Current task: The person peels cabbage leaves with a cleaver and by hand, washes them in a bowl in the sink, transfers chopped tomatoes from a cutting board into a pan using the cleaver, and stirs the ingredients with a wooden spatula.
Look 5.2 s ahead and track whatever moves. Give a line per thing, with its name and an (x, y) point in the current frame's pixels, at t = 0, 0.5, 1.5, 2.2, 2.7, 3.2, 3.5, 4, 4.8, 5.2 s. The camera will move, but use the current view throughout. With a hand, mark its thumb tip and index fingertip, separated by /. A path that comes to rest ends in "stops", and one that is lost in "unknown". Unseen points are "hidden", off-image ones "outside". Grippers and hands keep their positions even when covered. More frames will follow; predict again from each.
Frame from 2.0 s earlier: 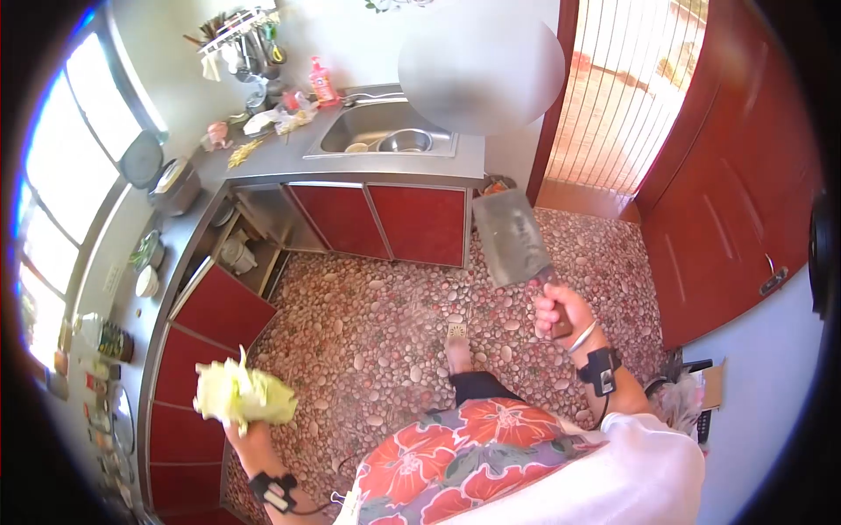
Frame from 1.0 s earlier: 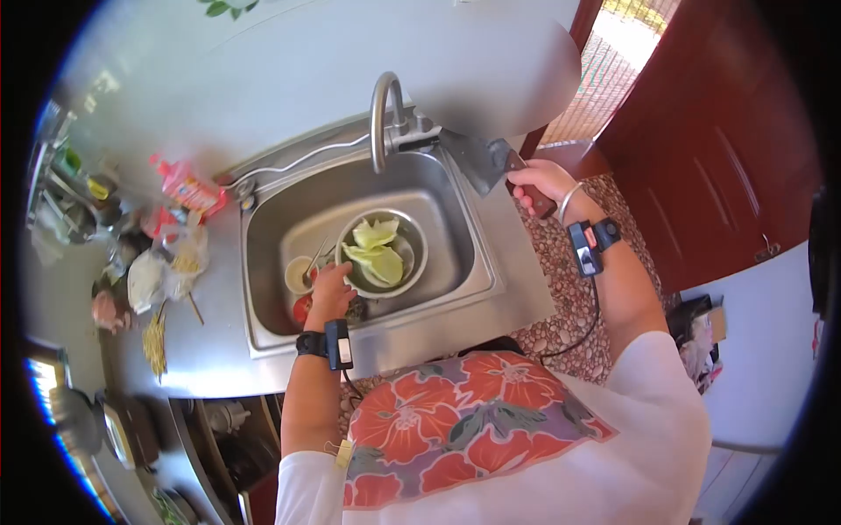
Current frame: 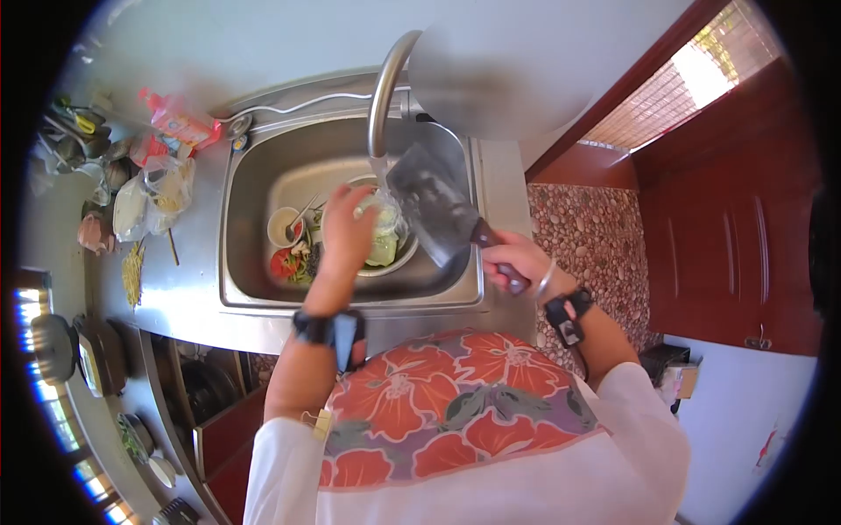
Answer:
cleaver with wooden handle: (440, 207) (394, 188) (280, 252) (192, 270) (185, 263) stops
bunch of pale green cabbage leaves: (381, 236) (381, 236) (381, 236) (368, 218) (363, 225) (368, 228) (373, 244) (378, 248) (364, 222) (378, 227)
left hand: (363, 207)/(361, 192) (292, 276)/(295, 270) (276, 260)/(296, 255) (179, 280)/(186, 275) (197, 287)/(196, 277) (220, 284)/(224, 275) (222, 287)/(226, 278) (253, 268)/(259, 258) (359, 213)/(374, 217) (374, 235)/(371, 227)
right hand: (486, 254)/(487, 254) (442, 226)/(438, 224) (328, 303)/(312, 276) (359, 247)/(350, 226) (358, 253)/(346, 233) (368, 250)/(356, 233) (374, 233)/(367, 227) (384, 232)/(384, 229) (365, 248)/(369, 239) (376, 247)/(379, 231)

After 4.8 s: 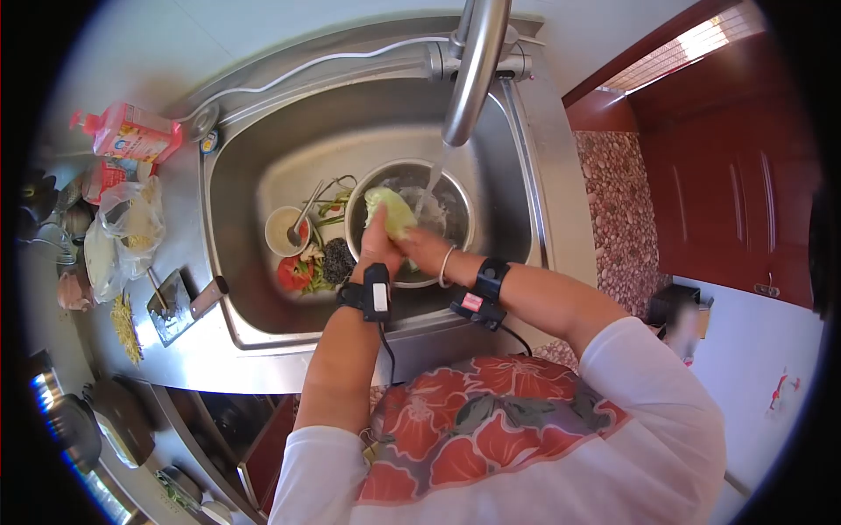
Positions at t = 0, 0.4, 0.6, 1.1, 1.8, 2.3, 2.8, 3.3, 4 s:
bunch of pale green cabbage leaves: (390, 213) (400, 212) (405, 203) (406, 215) (407, 214) (446, 188) (350, 195) (213, 404) outside
metal faucet handle: (500, 39) (500, 39) (500, 39) (500, 39) (500, 39) (500, 39) (512, 38) (506, 109) hidden
left hand: (383, 203)/(400, 204) (396, 220)/(388, 210) (394, 204)/(403, 203) (403, 242)/(398, 219) (395, 198)/(390, 179) (450, 189)/(437, 153) (347, 232)/(325, 194) (217, 442)/(185, 423) outside
right hand: (398, 245)/(398, 231) (405, 237)/(404, 217) (390, 234)/(393, 220) (416, 227)/(412, 211) (443, 224)/(440, 193) (503, 141)/(503, 118) (522, 60)/(518, 43) (416, 260)/(386, 240) (195, 346)/(181, 346)

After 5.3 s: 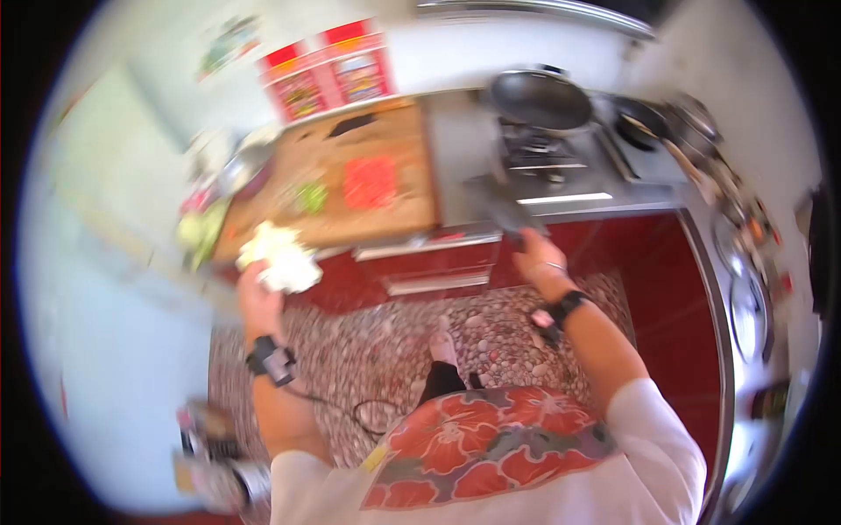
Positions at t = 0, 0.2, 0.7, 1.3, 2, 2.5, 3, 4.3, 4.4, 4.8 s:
cleaver with wooden handle: (502, 210) (477, 181) (465, 171) (465, 171) (465, 171) (465, 171) (465, 171) (420, 189) (403, 192) (376, 199)
bunch of pale green cabbage leaves: (280, 257) (303, 176) (331, 152) stops
chopped red tomatoes: (371, 182) (371, 182) (371, 182) (371, 182) (371, 182) (371, 182) (371, 182) (368, 173) (364, 170) (355, 165)
left hand: (278, 282)/(267, 262) (297, 180)/(294, 167) (294, 149)/(287, 153) (367, 261)/(355, 264) (412, 305)/(401, 286) (382, 328)/(371, 325) (329, 297)/(324, 297) (363, 176)/(353, 170) (367, 176)/(356, 167) (370, 179)/(357, 167)
right hand: (521, 254)/(523, 236) (492, 210)/(494, 199) (619, 207)/(619, 204) (678, 161)/(678, 161) (691, 162)/(692, 164) (676, 159)/(678, 163) (643, 195)/(645, 200) (431, 207)/(436, 211) (404, 213)/(410, 216) (372, 217)/(376, 218)

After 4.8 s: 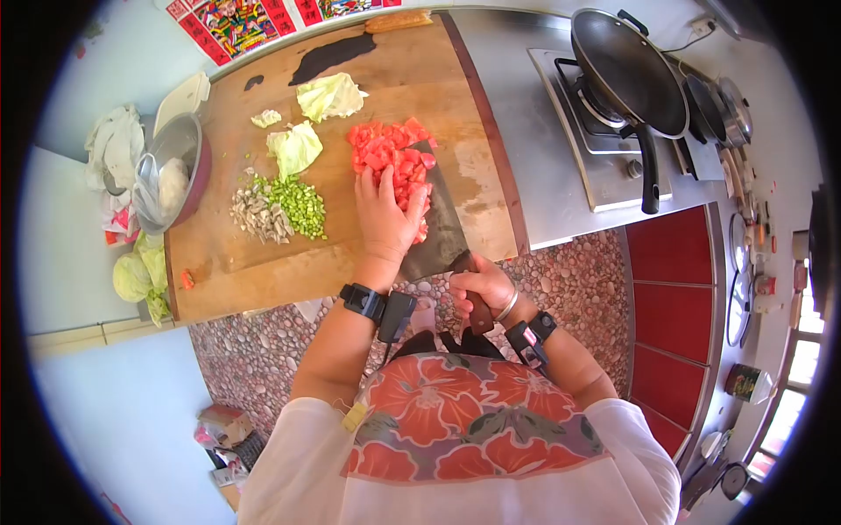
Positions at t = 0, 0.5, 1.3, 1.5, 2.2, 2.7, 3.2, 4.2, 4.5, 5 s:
cleaver with wooden handle: (435, 226) (446, 217) (742, 228) (757, 221) (741, 138) (754, 151) (763, 157) (702, 285) (595, 240) (499, 140)
chopped red tomatoes: (394, 171) (410, 165) (776, 202) (777, 203) (757, 126) (774, 135) (774, 135) (774, 135) (774, 135) (388, 145)
left hand: (423, 192)/(390, 166) (435, 166)/(396, 137) (752, 178)/(746, 150) (756, 184)/(748, 163) (744, 104)/(736, 97) (758, 146)/(759, 143) (728, 101)/(727, 98) (638, 257)/(634, 255) (423, 261)/(413, 251) (362, 168)/(334, 162)
right hand: (451, 278)/(452, 272) (464, 275)/(463, 263) (760, 264)/(757, 262) (766, 247)/(764, 247) (756, 146)/(754, 149) (768, 158)/(767, 163) (777, 174)/(775, 176) (723, 320)/(710, 312) (637, 290)/(628, 283) (530, 186)/(529, 183)

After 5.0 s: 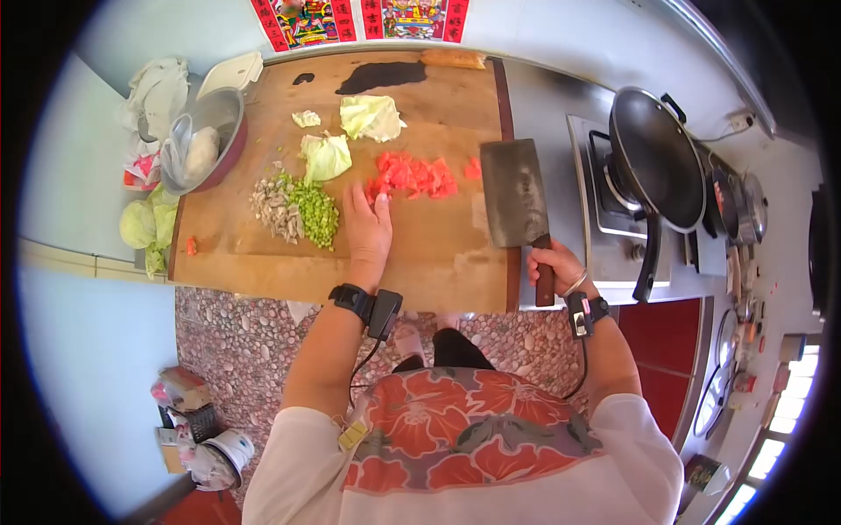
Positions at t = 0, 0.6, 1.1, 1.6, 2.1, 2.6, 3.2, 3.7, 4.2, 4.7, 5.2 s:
cleaver with wooden handle: (516, 201) (451, 193) (484, 247) (642, 353) (742, 344) (764, 247) (767, 246) (766, 314) (670, 367) (475, 210) (409, 207)
chopped red tomatoes: (413, 176) (419, 206) (441, 216) (584, 302) (699, 294) (728, 209) (720, 202) stops
left hand: (383, 196)/(359, 183) (427, 180)/(408, 162) (469, 198)/(454, 176) (634, 305)/(630, 289) (734, 299)/(729, 291) (761, 208)/(755, 203) (760, 234)/(760, 231) (742, 232)/(739, 230) (580, 362)/(577, 359) (324, 437)/(325, 435) (318, 441)/(319, 438)
right hand: (533, 252)/(533, 248) (484, 238)/(481, 234) (492, 299)/(488, 292) (626, 388)/(622, 397) (732, 366)/(731, 364) (761, 253)/(759, 254) (766, 257)/(764, 258) (759, 348)/(757, 344) (674, 403)/(674, 395) (540, 250)/(529, 231) (481, 212)/(465, 201)

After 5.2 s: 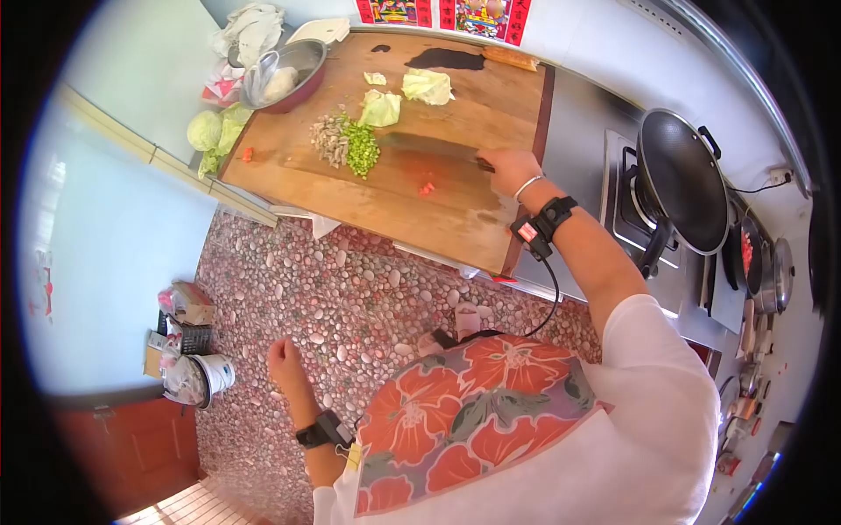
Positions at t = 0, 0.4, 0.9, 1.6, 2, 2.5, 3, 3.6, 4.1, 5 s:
cleaver with wooden handle: (436, 152) (446, 196) (508, 243) (446, 238) (604, 398) (723, 434) (784, 310) (782, 314) (723, 469) outside
left hand: (289, 341)/(292, 341) (344, 237)/(344, 234) (399, 170)/(400, 159) (453, 198)/(453, 182) (623, 363)/(630, 347) (738, 399)/(741, 389) (788, 245)/(785, 241) (778, 249)/(776, 240) (751, 418)/(752, 416) (746, 342)/(748, 332)
right hand: (496, 171)/(486, 160) (513, 219)/(500, 201) (512, 289)/(512, 294) (448, 290)/(447, 289) (586, 433)/(585, 431) (709, 455)/(706, 457) (778, 320)/(776, 323) (778, 326)/(774, 330) (707, 490)/(705, 486) outside

